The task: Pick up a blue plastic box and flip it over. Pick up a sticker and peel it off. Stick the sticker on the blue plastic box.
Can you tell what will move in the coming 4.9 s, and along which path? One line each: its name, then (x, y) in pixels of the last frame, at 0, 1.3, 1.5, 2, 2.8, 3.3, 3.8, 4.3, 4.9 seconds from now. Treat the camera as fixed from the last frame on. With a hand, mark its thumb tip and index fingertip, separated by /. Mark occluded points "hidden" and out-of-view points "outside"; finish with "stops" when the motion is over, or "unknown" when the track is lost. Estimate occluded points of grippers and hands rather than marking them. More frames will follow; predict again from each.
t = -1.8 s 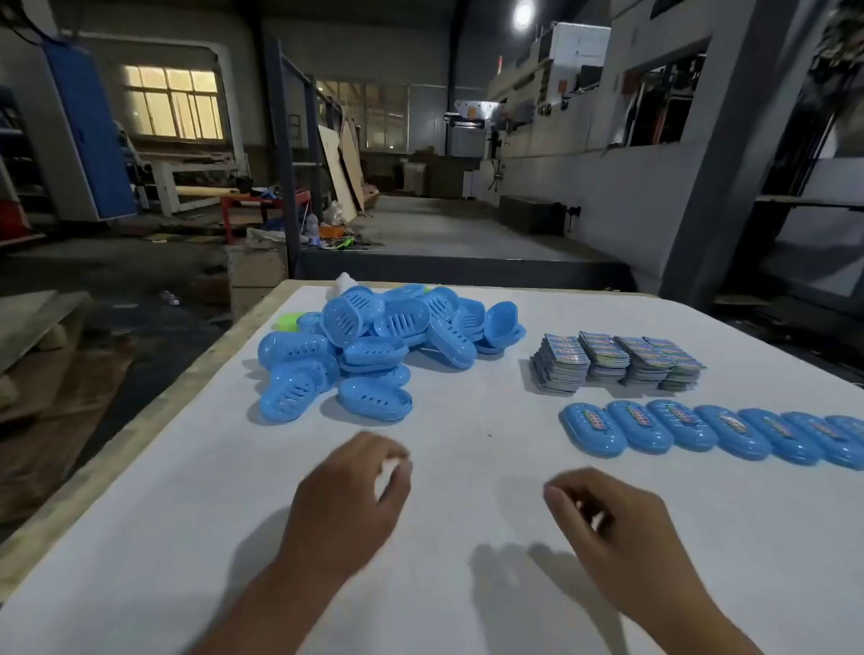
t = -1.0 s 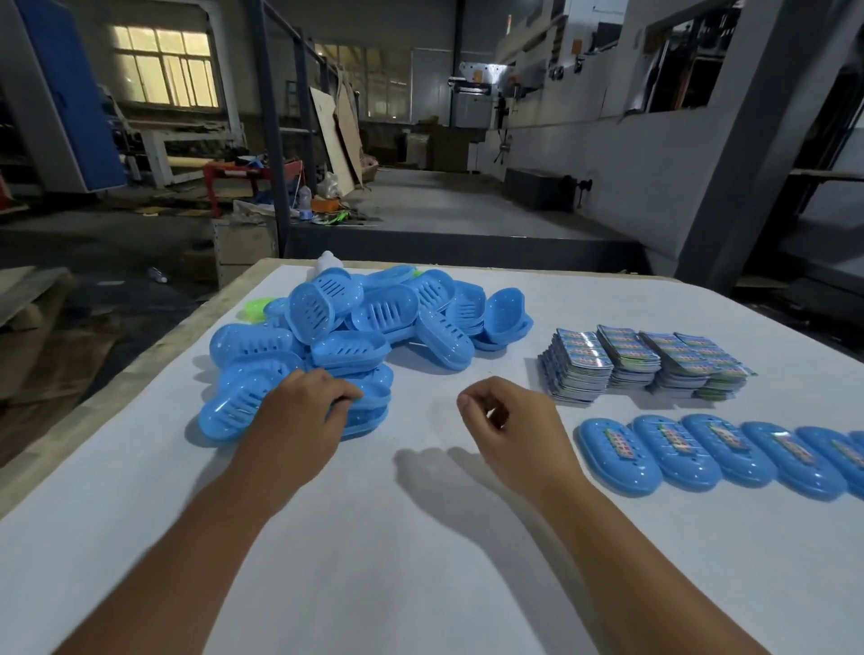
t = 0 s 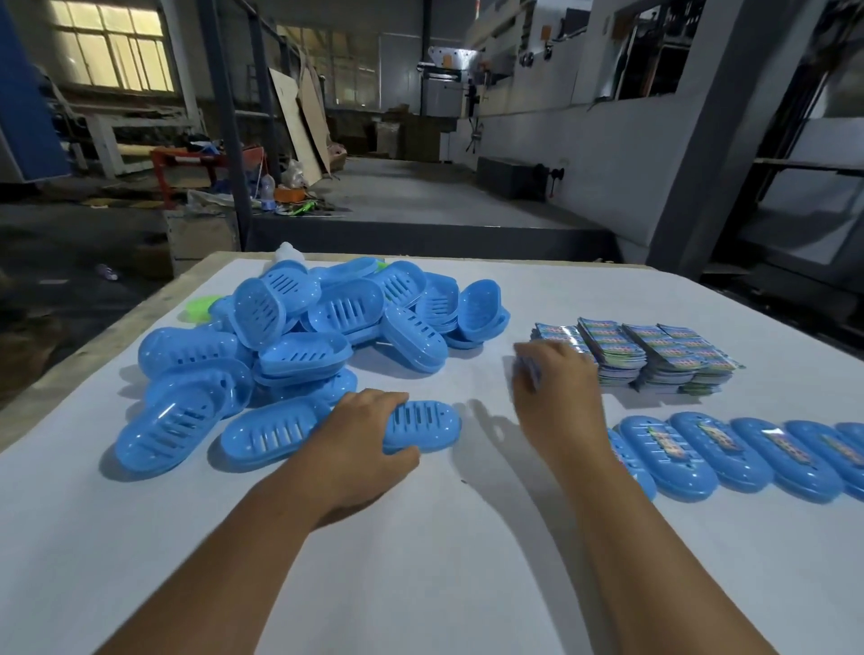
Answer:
blue slotted plastic soap box: (416, 425) (392, 434) stops
strip of colorful stickers on white backing: (562, 342) (401, 388) (432, 416) (434, 423) (433, 438) (328, 480) (312, 521) stops
small colorful label sticker: hidden (393, 358) (431, 379) (430, 383) (425, 395) (452, 395) (423, 400) stops
small colorful label sticker: hidden (403, 380) (432, 405) (434, 409) (435, 425) (342, 458) (307, 483) hidden hidden
small colorful label sticker: hidden hidden (435, 430) (437, 433) (438, 444) (330, 481) (303, 508) stops
left hand: (416, 442)/(406, 383) (383, 379)/(389, 391) (415, 396)/(418, 405) (398, 383)/(404, 402) (416, 393)/(418, 407) (332, 409)/(296, 426) (337, 410)/(320, 421) (423, 401)/(422, 414) (403, 398)/(398, 415)
right hand: (520, 365)/(516, 348) (395, 413)/(408, 397) (454, 374)/(471, 370) (449, 378)/(458, 376) (429, 393)/(422, 403) (454, 392)/(452, 412) (439, 401)/(437, 406) (427, 399)/(435, 420) (440, 390)/(448, 417)

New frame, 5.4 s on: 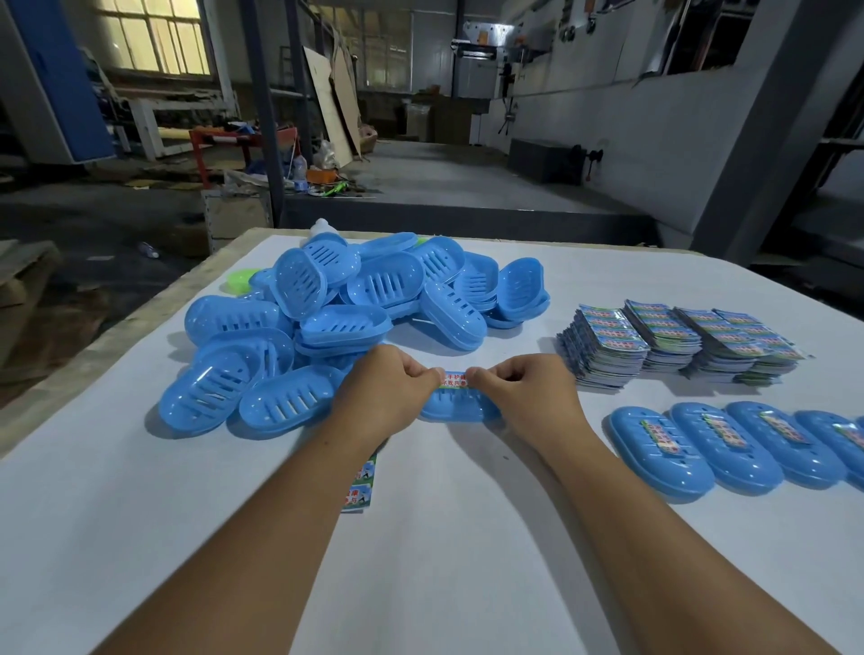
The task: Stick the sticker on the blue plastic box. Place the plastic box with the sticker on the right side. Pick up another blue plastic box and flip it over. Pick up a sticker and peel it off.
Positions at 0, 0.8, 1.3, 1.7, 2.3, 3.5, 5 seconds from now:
blue slotted plastic soap box: (456, 400) (462, 396) (582, 445) (647, 469) hidden (668, 458) (668, 458)
blue slotted plastic soap box: (289, 400) (289, 400) (289, 400) (289, 400) (260, 400) (469, 404) (441, 417)
strip of colorful stickers on white backing: (360, 485) (360, 485) (360, 485) (360, 485) (360, 485) (360, 485) (436, 379)
small colorful label sticker: (454, 381) (459, 389) hidden hidden hidden (668, 446) (668, 446)
small colorful label sticker: (347, 474) (347, 474) (347, 474) (347, 474) (347, 474) hidden (434, 391)
left hand: (441, 367)/(425, 391) (432, 352)/(422, 367) (418, 354)/(412, 369) (421, 355)/(414, 369) (357, 380)/(346, 365) (448, 418)/(454, 377) (409, 349)/(414, 337)
right hand: (469, 368)/(485, 396) (450, 391)/(452, 352) (528, 417)/(529, 397) (594, 429)/(576, 406) (534, 398)/(519, 387) (467, 421)/(463, 383) (456, 361)/(454, 350)

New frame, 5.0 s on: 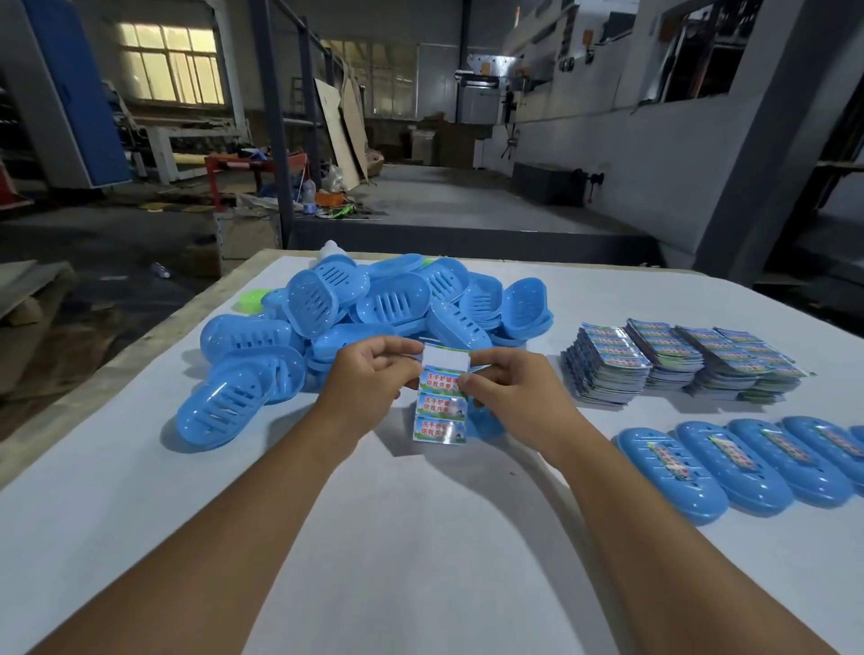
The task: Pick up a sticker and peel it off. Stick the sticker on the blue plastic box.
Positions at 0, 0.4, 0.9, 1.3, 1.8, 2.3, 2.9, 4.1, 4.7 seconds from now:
strip of colorful stickers on white backing: (443, 394) (448, 397) (454, 403) (451, 407) (399, 416) (345, 446) (325, 452) stops
small colorful label sticker: (443, 382) (449, 384) (449, 387) (448, 389) (463, 390) (446, 403) (458, 394) (462, 385) (464, 402)
small colorful label sticker: (440, 406) (449, 408) (458, 415) (453, 417) (402, 413) (364, 429) (318, 447) stops
left hand: (416, 366)/(421, 355) (420, 382)/(417, 368) (439, 388)/(431, 371) (436, 388)/(434, 378) (378, 378)/(395, 391) (340, 409)/(335, 421) (452, 386)/(463, 403) (451, 378)/(450, 393) (451, 394)/(443, 398)
right hand: (461, 378)/(459, 367) (464, 376)/(468, 360) (446, 382)/(448, 401) (442, 381)/(445, 400) (462, 385)/(479, 409) (452, 403)/(476, 421) (459, 393)/(475, 408) (476, 381)/(519, 410) (474, 396)/(496, 415)

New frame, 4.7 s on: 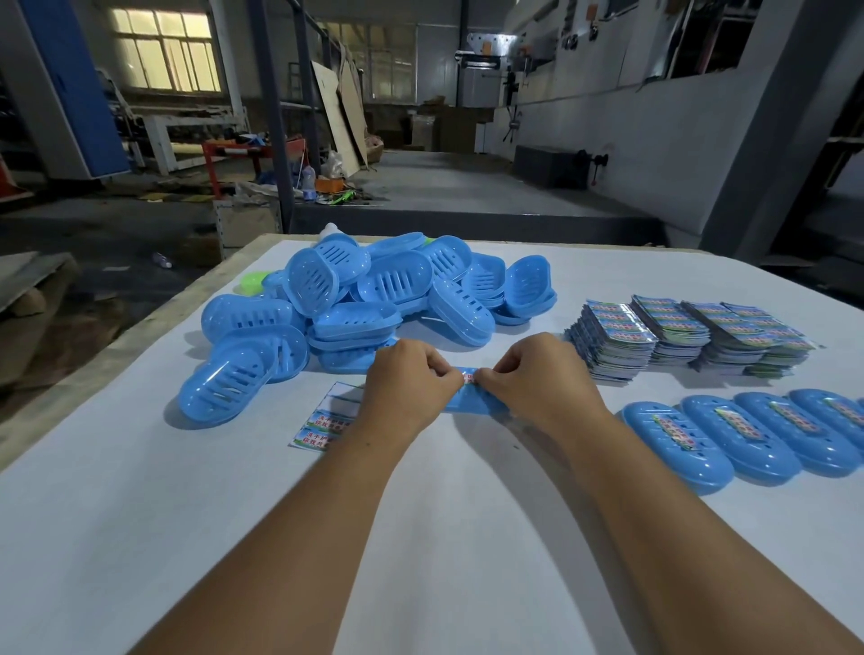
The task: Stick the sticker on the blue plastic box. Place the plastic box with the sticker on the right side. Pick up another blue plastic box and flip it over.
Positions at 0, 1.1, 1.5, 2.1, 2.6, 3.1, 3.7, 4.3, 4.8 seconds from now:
blue slotted plastic soap box: (470, 393) (642, 446) (678, 434) stops
blue slotted plastic soap box: (356, 319) (356, 319) (383, 311) (355, 309) (360, 316) (440, 282) (474, 384) (473, 388) (471, 396)
left hand: (455, 370)/(447, 374) (442, 352)/(443, 362) (383, 323)/(378, 306) (381, 337)/(384, 329) (350, 314)/(341, 327) (413, 305)/(418, 270) (472, 395)/(446, 358) (459, 375)/(439, 359) (341, 396)/(338, 362)
right hand: (478, 372)/(501, 390) (601, 421)/(599, 411) (550, 398)/(528, 377) (512, 398)/(499, 381) (499, 389)/(496, 374) (493, 338)/(506, 284) (485, 403)/(485, 366) (500, 369)/(501, 350) (495, 372)/(496, 356)

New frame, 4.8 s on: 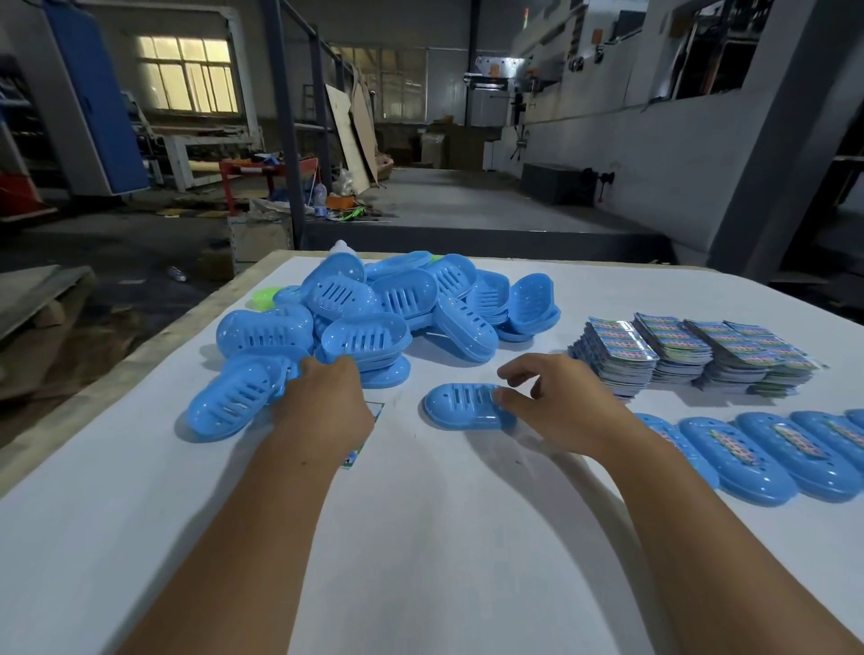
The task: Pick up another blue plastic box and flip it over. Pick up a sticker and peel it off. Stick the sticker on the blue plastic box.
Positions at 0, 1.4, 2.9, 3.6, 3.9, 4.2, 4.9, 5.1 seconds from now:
strip of colorful stickers on white backing: (363, 432) (483, 374) (388, 420) (360, 411) stops
small colorful label sticker: hidden (480, 384) (477, 394) (478, 387) (479, 387) (469, 368) (471, 382) (470, 392)
left hand: (347, 409)/(345, 376) (452, 395)/(455, 376) (361, 406)/(354, 404) (475, 376)/(474, 398) (475, 373)/(476, 392) (466, 358)/(463, 382) (460, 376)/(456, 391) (453, 389)/(446, 412)
right hand: (498, 388)/(499, 372) (483, 372)/(488, 353) (494, 388)/(510, 410) (480, 383)/(506, 402) (481, 381)/(504, 400) (463, 366)/(458, 384) (486, 375)/(520, 408) (486, 383)/(505, 407)

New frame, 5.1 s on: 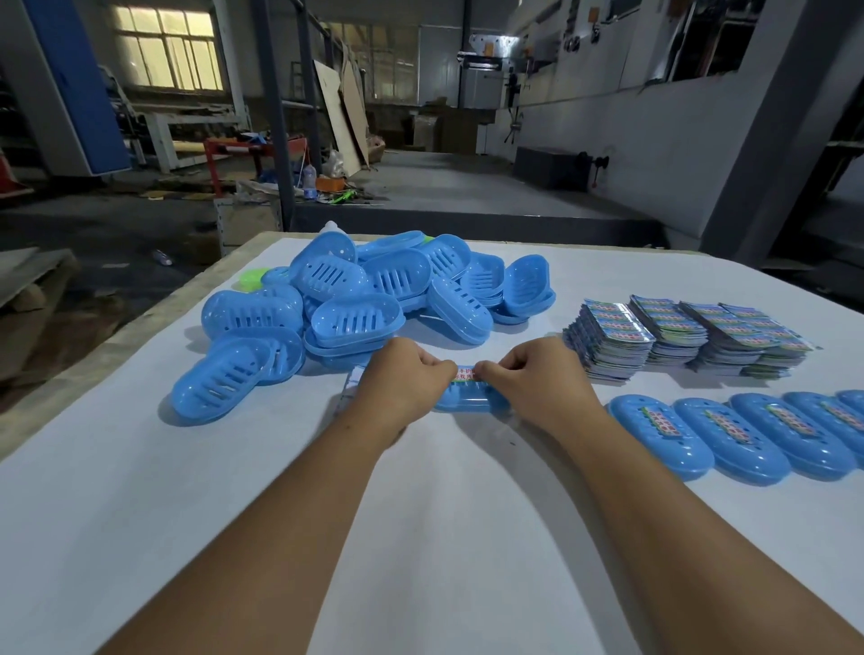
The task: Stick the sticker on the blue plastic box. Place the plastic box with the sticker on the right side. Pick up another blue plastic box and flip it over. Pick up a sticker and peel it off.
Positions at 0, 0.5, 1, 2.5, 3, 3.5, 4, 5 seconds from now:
blue slotted plastic soap box: (466, 392) (461, 391) (531, 425) hidden (659, 438) stops
blue slotted plastic soap box: (219, 380) (219, 380) (219, 380) (195, 386) (433, 378) (465, 385) (468, 393) (458, 409)
strip of colorful stickers on white backing: (351, 388) (351, 388) (351, 388) (351, 388) (351, 388) (351, 388) (387, 419) (443, 355)
small colorful label sticker: (464, 374) (466, 380) hidden hidden (654, 425) stops
left hand: (446, 371)/(439, 395) (456, 368)/(429, 356) (429, 344)/(423, 350) (247, 376)/(234, 367) (421, 347)/(425, 321) (443, 400)/(440, 357) (383, 398)/(356, 375) (406, 376)/(409, 401)
right hand: (480, 366)/(499, 390) (477, 368)/(509, 382) (494, 406)/(498, 381) (527, 364)/(515, 325) (444, 363)/(434, 324) (458, 402)/(459, 353) (466, 382)/(469, 353) (455, 365)/(460, 345)

